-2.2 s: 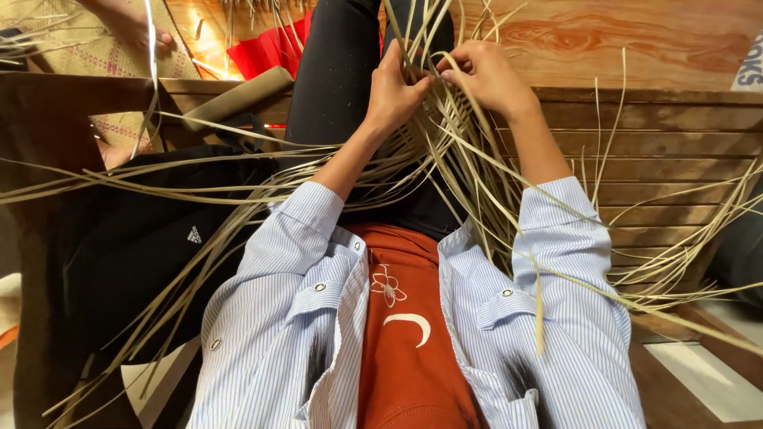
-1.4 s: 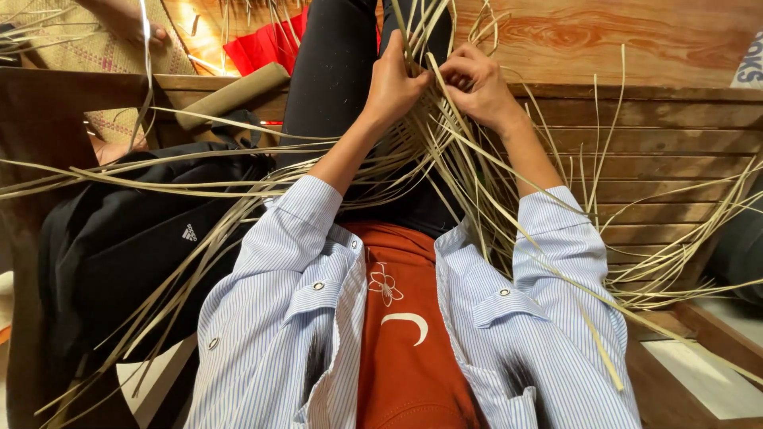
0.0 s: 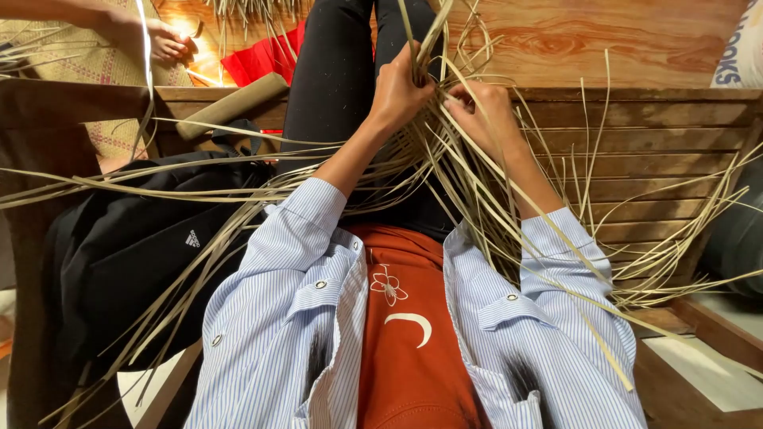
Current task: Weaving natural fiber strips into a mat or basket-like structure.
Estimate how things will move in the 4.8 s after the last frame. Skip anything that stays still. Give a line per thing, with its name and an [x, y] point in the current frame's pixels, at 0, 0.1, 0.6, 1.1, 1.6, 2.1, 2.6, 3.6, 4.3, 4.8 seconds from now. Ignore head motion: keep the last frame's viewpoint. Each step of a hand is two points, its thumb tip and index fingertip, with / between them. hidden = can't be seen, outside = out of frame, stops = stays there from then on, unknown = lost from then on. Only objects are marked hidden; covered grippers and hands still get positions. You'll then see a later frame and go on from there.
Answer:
partly woven fiber strip mat: [434, 119] [435, 117] [437, 114] [436, 107] [414, 120] [419, 130] [418, 131] [425, 129] stops
left hand: [430, 84]/[424, 66] [431, 84]/[426, 66] [440, 86]/[425, 66] [438, 81]/[416, 80] [419, 45]/[418, 47] [403, 111]/[389, 116] [398, 104]/[395, 110] [409, 103]/[407, 103] [408, 103]/[398, 90] [410, 103]/[394, 87]
right hand: [450, 102]/[449, 99] [446, 94]/[451, 88] [428, 73]/[433, 88] [501, 6]/[415, 75] [406, 145]/[422, 124] [424, 122]/[415, 115] [411, 113]/[407, 110] [419, 96]/[414, 95] [410, 101]/[410, 96] [411, 97]/[410, 93]

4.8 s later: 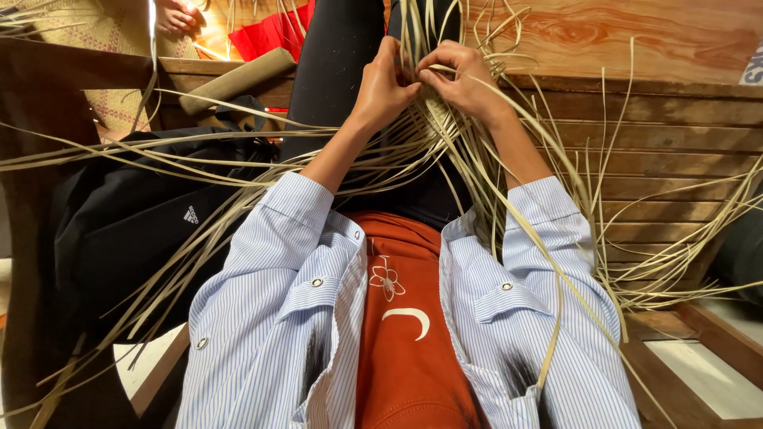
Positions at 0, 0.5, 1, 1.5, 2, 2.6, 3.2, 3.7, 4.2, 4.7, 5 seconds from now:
partly woven fiber strip mat: [439, 113] [439, 113] [444, 109] [450, 96] [443, 96] [431, 107] [428, 106] [429, 104] [430, 106] stops
left hand: [420, 84]/[404, 66] [422, 83]/[404, 63] [427, 85]/[407, 65] [424, 70]/[422, 77] [423, 69]/[414, 77] [406, 78]/[403, 88] [406, 75]/[401, 84] [413, 79]/[412, 86] [409, 77]/[393, 62] [398, 86]/[399, 74] [403, 82]/[400, 79]
right hand: [421, 78]/[420, 73] [430, 95]/[428, 92] [421, 69]/[434, 57] [446, 183]/[445, 147] [546, 298]/[556, 267] [423, 96]/[415, 77] [415, 80]/[413, 72] [404, 76]/[407, 67] [411, 91]/[407, 65] [418, 104]/[410, 81] [417, 88]/[411, 85]

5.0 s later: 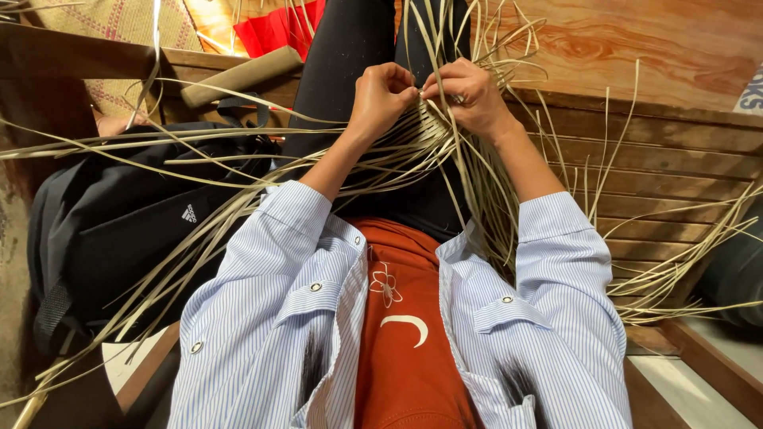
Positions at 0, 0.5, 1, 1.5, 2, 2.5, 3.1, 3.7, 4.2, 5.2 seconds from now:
partly woven fiber strip mat: [439, 122] [437, 117] [438, 119] [442, 120] [442, 119] [445, 123] [451, 125] [458, 105] stops
left hand: [416, 92]/[413, 89] [419, 94]/[415, 91] [419, 95]/[423, 92] [417, 94]/[414, 70] [424, 92]/[422, 81] [439, 89]/[438, 87] [431, 88]/[425, 94] [441, 89]/[437, 98] [432, 71]/[424, 89] [463, 60]/[450, 74]
right hand: [429, 99]/[424, 96] [424, 83]/[426, 83] [426, 100]/[418, 100] [432, 111]/[422, 109] [425, 93]/[436, 91] [428, 115]/[437, 85] [375, 121]/[321, 87] [481, 244]/[480, 256] [488, 169]/[488, 151] [420, 122]/[469, 77]

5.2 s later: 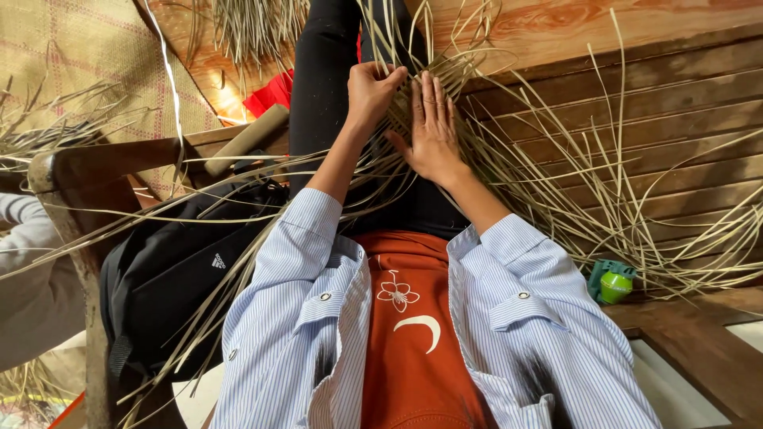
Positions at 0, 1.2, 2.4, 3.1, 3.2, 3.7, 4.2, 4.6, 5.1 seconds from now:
partly woven fiber strip mat: [417, 105] [410, 108] [407, 110] [406, 121] [404, 123] [397, 131] stops
left hand: [406, 68]/[400, 83] [389, 113]/[365, 121] [407, 129]/[377, 128] [373, 163]/[371, 144] [368, 168]/[367, 153] [362, 179]/[362, 168] [364, 187]/[360, 170] [364, 187]/[361, 171] [386, 158]/[374, 163]
right hand: [383, 132]/[416, 80] [395, 135]/[409, 79] [412, 143]/[408, 79] [415, 170]/[412, 87] [414, 172]/[417, 93] [382, 157]/[396, 114] [378, 161]/[393, 110] [379, 161]/[393, 111] [389, 163]/[395, 116]

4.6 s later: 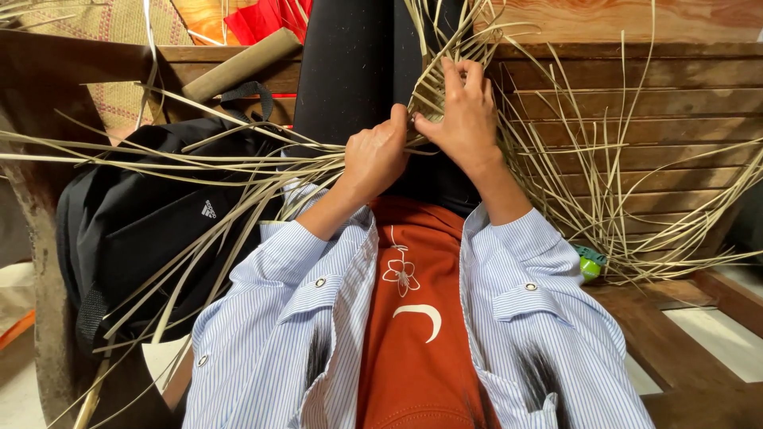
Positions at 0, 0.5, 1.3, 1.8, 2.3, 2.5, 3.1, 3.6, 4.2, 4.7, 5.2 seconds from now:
partly woven fiber strip mat: [441, 86] [445, 82] [448, 85] [450, 87] [455, 90] [457, 87] [460, 77] [456, 73] [459, 80] stops
left hand: [396, 145]/[397, 126] [424, 115]/[411, 119] [426, 116]/[423, 116] [436, 145]/[429, 100] [425, 157]/[425, 113] [413, 137]/[414, 98] [425, 85]/[416, 80] [417, 76]/[418, 79] [446, 118]/[417, 85] [423, 77]/[414, 82] [417, 79]/[420, 79]
right hand: [415, 117]/[444, 61] [431, 121]/[448, 68] [444, 118]/[453, 73] [446, 92]/[461, 58] [410, 108]/[410, 88] [410, 105]/[402, 90] [433, 89]/[436, 87] [425, 103]/[434, 70] [457, 137]/[473, 131] [465, 135]/[472, 139] [477, 132]/[479, 138]

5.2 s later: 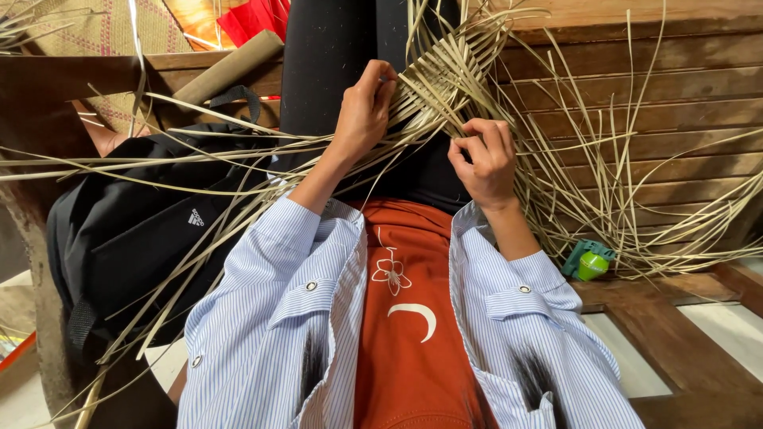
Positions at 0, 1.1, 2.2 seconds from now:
left hand: [391, 83]/[394, 83] [398, 81]/[398, 93] [408, 77]/[412, 84]
right hand: [457, 135]/[459, 142] [413, 89]/[422, 65] [426, 78]/[427, 53]

